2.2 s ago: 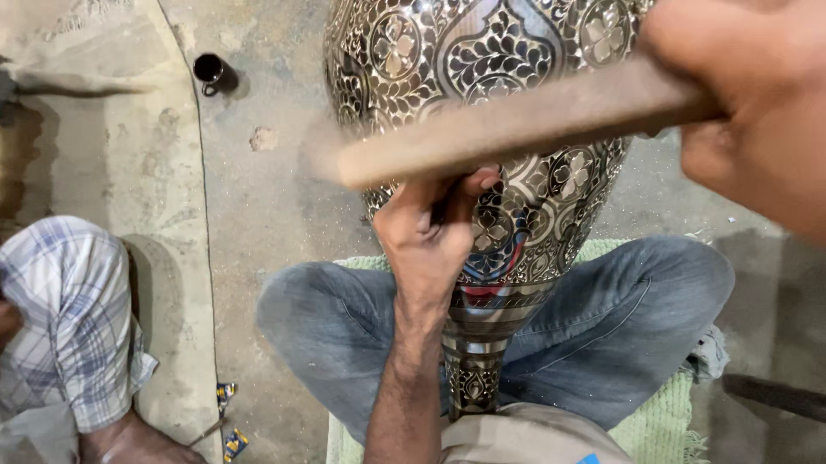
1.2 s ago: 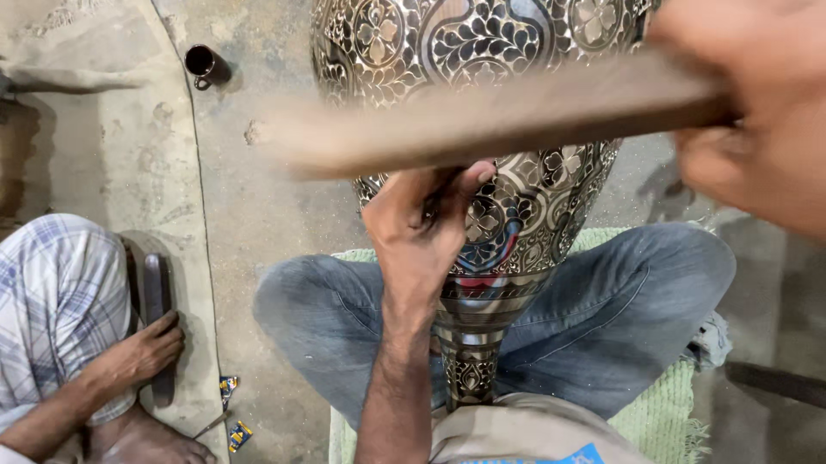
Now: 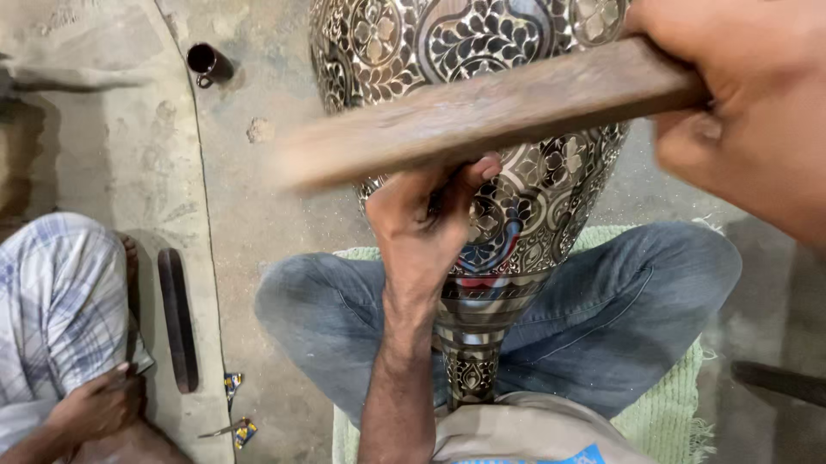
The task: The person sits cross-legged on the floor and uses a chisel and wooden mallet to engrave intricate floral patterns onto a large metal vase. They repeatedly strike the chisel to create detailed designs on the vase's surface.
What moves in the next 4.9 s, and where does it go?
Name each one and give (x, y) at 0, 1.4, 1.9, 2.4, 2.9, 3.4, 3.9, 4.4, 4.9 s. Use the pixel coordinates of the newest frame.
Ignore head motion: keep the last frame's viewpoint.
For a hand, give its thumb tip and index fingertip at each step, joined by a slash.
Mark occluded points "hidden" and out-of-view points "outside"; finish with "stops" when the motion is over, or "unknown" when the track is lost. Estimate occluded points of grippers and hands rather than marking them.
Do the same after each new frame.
wooden mallet stick: (497, 112) (486, 114) (473, 94) (465, 104) (512, 100) (496, 148) (495, 169) (520, 161) (538, 151)
metal chisel: (439, 191) (457, 183) (460, 169) (455, 180) (473, 185) (464, 212) (455, 224) (458, 223) (482, 214)
large engraved metal vase: (475, 155) (487, 158) (487, 153) (488, 159) (497, 160) (487, 168) (483, 167) (483, 170) (496, 173)
left hand: (474, 160)/(473, 141) (482, 176)/(482, 157) (481, 175)/(483, 156) (480, 182)/(479, 171) (503, 178)/(491, 148) (480, 190)/(484, 171) (482, 193)/(483, 180) (481, 195)/(489, 182) (497, 193)/(504, 175)
right hand: (671, 89)/(619, 60) (685, 106)/(629, 61) (676, 97)/(629, 66) (665, 130)/(643, 89) (668, 124)/(653, 79) (662, 127)/(641, 94) (671, 144)/(644, 100) (691, 152)/(661, 115) (686, 155)/(668, 118)

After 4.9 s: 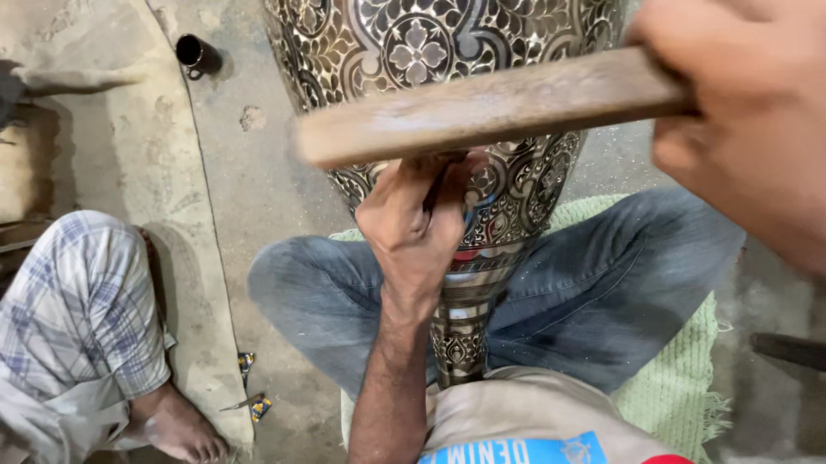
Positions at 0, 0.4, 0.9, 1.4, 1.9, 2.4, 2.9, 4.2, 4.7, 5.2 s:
wooden mallet stick: (493, 108) (445, 140) (454, 133) (484, 85) (315, 218) (365, 195) (373, 196) (396, 171) (348, 168) (409, 186)
metal chisel: (436, 180) (424, 207) (424, 204) (419, 174) (423, 224) (424, 222) (421, 229) (422, 212) (423, 209) (423, 222)
left hand: (453, 158)/(454, 136) (447, 168)/(450, 152) (456, 171)/(458, 158) (444, 174)/(425, 153) (439, 179)/(430, 173) (440, 184)/(435, 184) (440, 186)/(437, 181) (438, 187)/(437, 180) (440, 188)/(442, 175) (448, 194)/(435, 180)
right hand: (655, 99)/(628, 56) (652, 103)/(617, 63) (639, 109)/(615, 76) (638, 87)/(623, 61) (572, 111)/(526, 75) (573, 128)/(543, 100) (594, 122)/(563, 91) (574, 125)/(545, 93) (563, 126)/(536, 85) (568, 137)/(554, 110)

